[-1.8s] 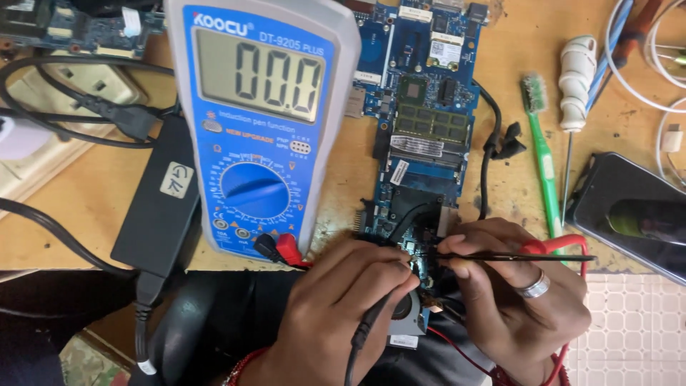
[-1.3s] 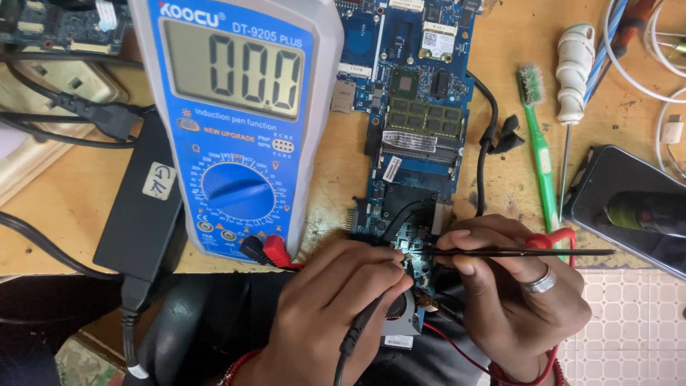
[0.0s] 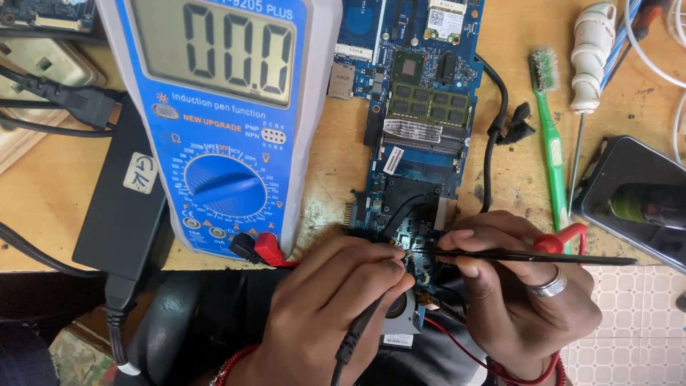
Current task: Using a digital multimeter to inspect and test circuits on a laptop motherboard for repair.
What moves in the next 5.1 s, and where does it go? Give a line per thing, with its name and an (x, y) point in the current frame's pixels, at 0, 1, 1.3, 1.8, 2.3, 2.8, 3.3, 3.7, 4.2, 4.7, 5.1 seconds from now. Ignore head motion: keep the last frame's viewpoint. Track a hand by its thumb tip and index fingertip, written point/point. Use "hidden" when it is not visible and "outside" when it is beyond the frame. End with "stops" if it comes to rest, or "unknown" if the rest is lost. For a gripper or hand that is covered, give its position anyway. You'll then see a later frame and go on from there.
red multimeter probe: (544, 244) (538, 246) (549, 250) (654, 174) (618, 187) (551, 239) (544, 239) stops
black tweezers: (531, 256) (521, 257) (527, 258) (621, 172) (595, 182) (523, 251) stops
left hand: (414, 278)/(401, 278) (411, 285)/(399, 288) (417, 289)/(405, 291) (416, 290)/(411, 287) (418, 291)/(412, 286) (422, 280)/(410, 276) (423, 276)/(408, 274) (421, 274)/(408, 274) stops
right hand: (464, 259)/(470, 254) (458, 264)/(468, 258) (471, 269)/(492, 266) (579, 216)/(544, 196) (536, 229)/(522, 216) (466, 261)/(482, 254) (464, 257)/(477, 250) (465, 258)/(496, 246) (468, 257)/(491, 252) (468, 261)/(507, 245) (468, 258)/(488, 245)

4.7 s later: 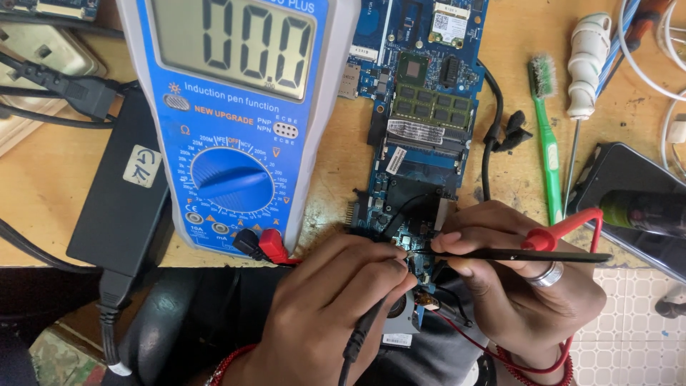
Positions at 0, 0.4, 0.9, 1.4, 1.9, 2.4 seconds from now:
red multimeter probe: (537, 240) (537, 241) (531, 240) (537, 241) (613, 107) (560, 128)
black tweezers: (520, 255) (521, 256) (512, 254) (504, 251) (546, 143) (524, 117)
left hand: (414, 277)/(403, 280) (413, 276)/(402, 277) (415, 279)/(404, 283) (421, 287)/(410, 287) (408, 296)/(405, 289) (404, 296)/(403, 288)
right hand: (463, 266)/(503, 250) (463, 263)/(484, 250) (463, 264)/(472, 256) (462, 269)/(468, 259) (552, 156)/(530, 97) (509, 154)/(515, 143)

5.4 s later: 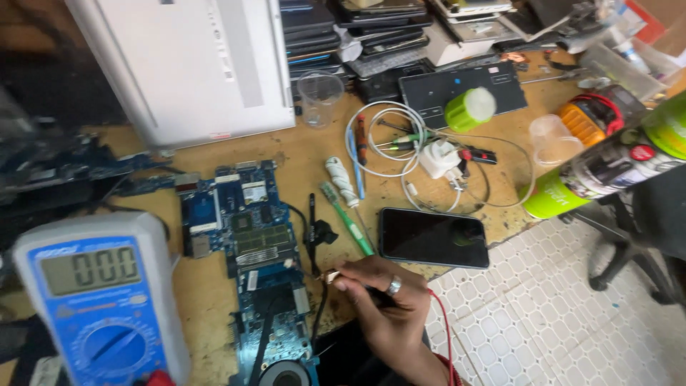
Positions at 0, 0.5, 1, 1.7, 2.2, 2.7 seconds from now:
black charger cable with barrel plug: (352, 285) (370, 280) (343, 340) outside outside outside
small DC power jack connector: (331, 277) (350, 272) (311, 337) outside outside outside
right hand: (347, 280)/(350, 272) (358, 277)/(362, 265) (310, 340)/(320, 327) outside/(272, 383) outside/(273, 382) (319, 384)/(322, 365)

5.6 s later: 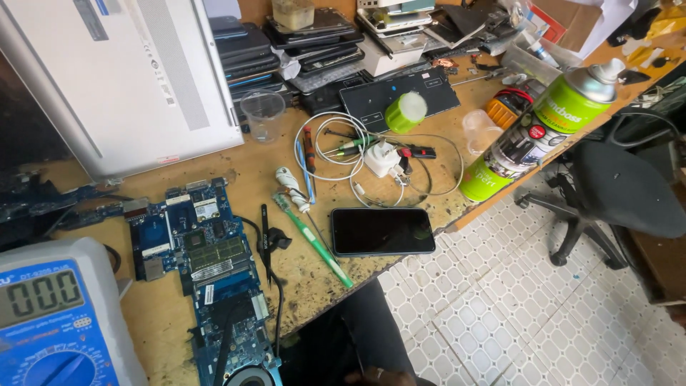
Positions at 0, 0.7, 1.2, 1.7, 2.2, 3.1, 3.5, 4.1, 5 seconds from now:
black multimeter probe: hidden hidden hidden hidden outside outside outside (430, 365) (483, 349)
black charger cable with barrel plug: hidden (429, 301) (384, 297) stops
right hand: (374, 353)/(355, 364) (414, 320)/(408, 319) (385, 344)/(387, 313) outside outside outside outside (419, 332)/(415, 325) (476, 289)/(468, 301)

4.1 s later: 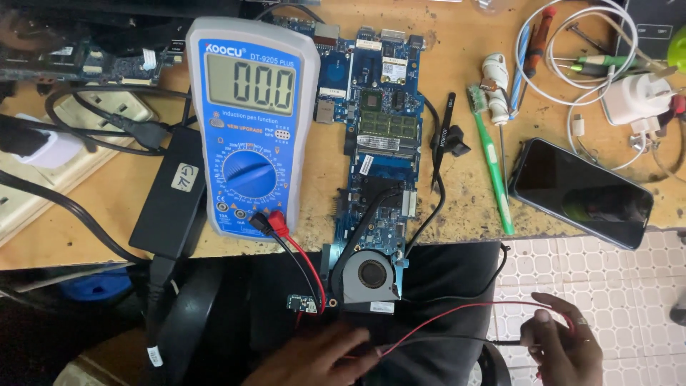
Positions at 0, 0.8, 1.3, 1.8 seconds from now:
black multimeter probe: (536, 343) (599, 362) (550, 357) hidden
left hand: (351, 381)/(370, 341) (327, 364)/(328, 345) (284, 375)/(277, 362) (288, 347)/(294, 335)
right hand: (544, 309)/(539, 299) (639, 308)/(615, 312) (540, 315)/(535, 317) (482, 329)/(477, 327)

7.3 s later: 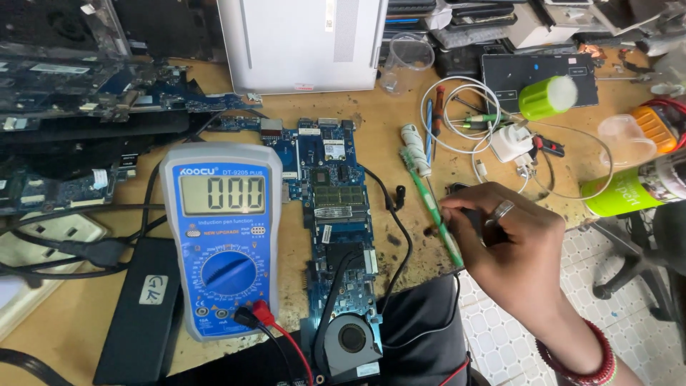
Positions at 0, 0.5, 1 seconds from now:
small DC power jack connector: (437, 223) (406, 232) (406, 232)
right hand: (457, 212)/(445, 212) (443, 220)/(436, 201) (384, 335)/(372, 318)

